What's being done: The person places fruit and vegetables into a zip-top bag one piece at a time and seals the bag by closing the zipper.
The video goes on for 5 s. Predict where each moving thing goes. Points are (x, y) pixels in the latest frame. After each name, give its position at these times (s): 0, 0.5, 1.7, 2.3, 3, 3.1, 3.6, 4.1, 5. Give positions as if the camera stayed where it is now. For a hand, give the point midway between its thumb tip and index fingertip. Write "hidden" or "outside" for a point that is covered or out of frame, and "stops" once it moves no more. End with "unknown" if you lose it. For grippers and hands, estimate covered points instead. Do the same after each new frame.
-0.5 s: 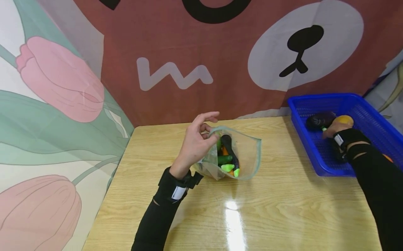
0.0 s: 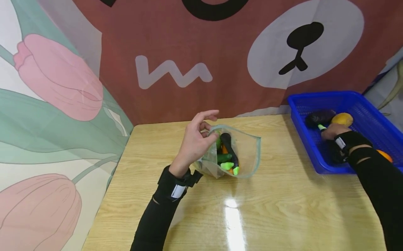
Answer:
long dark eggplant with green tip: hidden hidden (285, 119) (247, 138) (226, 150) (224, 151) (222, 158) (221, 159) (220, 162)

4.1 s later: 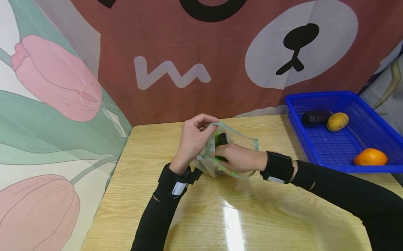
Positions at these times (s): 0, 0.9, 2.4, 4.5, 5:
plump purple eggplant: (316, 118) hidden (312, 118) hidden (317, 101)
right hand: (219, 165) (277, 117) (313, 107) unknown

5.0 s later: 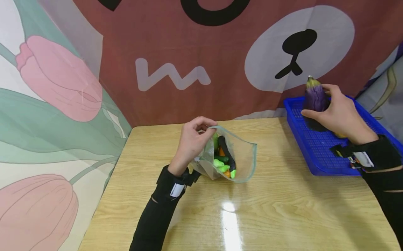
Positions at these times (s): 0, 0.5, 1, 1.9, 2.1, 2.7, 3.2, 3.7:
plump purple eggplant: (315, 105) (281, 123) (245, 153) (221, 156) stops
right hand: (315, 97) (281, 121) (241, 153) (218, 159) (220, 156) (219, 154) (220, 158) (260, 129)

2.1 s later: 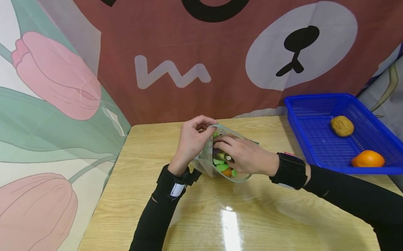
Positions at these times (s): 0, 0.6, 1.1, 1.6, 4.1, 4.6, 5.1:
yellow potato: (342, 126) (342, 126) (342, 126) (342, 126) (335, 137) (328, 112) (310, 109)
right hand: (221, 155) (219, 153) (220, 157) (261, 128) (336, 127) (329, 106) (314, 102)

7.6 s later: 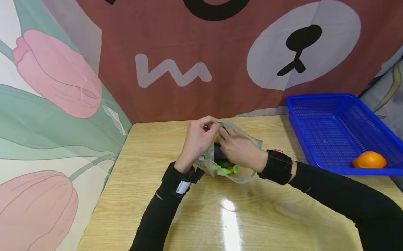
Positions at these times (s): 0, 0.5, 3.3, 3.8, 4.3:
right hand: (220, 141) (229, 161) unknown

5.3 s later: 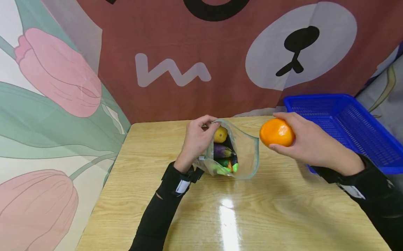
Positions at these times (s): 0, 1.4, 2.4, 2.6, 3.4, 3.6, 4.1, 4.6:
clear zip-top bag: hidden (225, 148) (219, 148) (220, 146) (222, 140) (225, 133) (229, 149) (225, 157)
yellow potato: (220, 135) (220, 135) (220, 135) (220, 135) hidden hidden hidden (238, 137)
orange fruit: hidden (214, 145) (211, 144) (211, 144) (205, 134) (216, 140) (225, 137) (212, 140)

